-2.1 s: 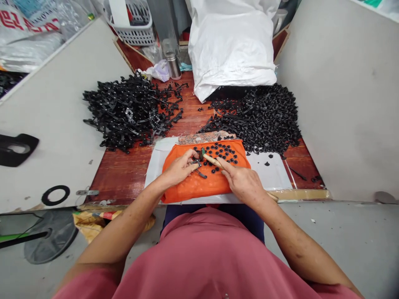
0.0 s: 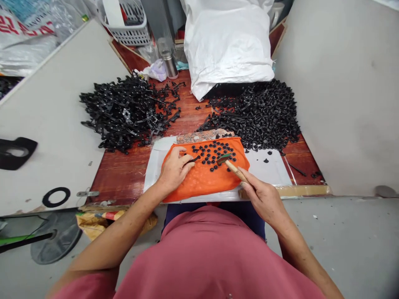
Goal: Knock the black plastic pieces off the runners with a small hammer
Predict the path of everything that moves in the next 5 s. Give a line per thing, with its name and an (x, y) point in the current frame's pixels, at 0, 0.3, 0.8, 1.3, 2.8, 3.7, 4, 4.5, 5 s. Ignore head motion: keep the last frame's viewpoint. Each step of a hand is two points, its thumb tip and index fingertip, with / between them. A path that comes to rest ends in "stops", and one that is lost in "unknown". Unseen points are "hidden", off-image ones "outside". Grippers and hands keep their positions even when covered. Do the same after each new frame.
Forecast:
small wooden-handled hammer: (234, 169) (234, 170) (228, 168) (216, 167) hidden (252, 169) stops
black plastic runner: hidden hidden hidden hidden hidden (233, 93) (198, 138) (194, 176) (184, 217)
left hand: (192, 163)/(193, 163) (196, 164)/(198, 164) (197, 166)/(199, 164) (197, 166)/(198, 164) (200, 115)/(202, 118) (225, 92)/(227, 88) (196, 140)/(199, 135) (179, 163)/(182, 163) (200, 208)/(208, 201)
right hand: (244, 183)/(238, 169) (244, 183)/(238, 169) (239, 179)/(232, 163) (228, 178)/(220, 162) unknown

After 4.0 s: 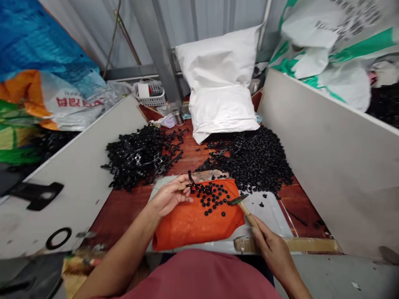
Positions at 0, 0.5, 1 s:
black plastic runner: (192, 183) (185, 223) (170, 274)
left hand: (189, 185)/(193, 179) (172, 209)/(176, 208) (187, 262)/(197, 254)

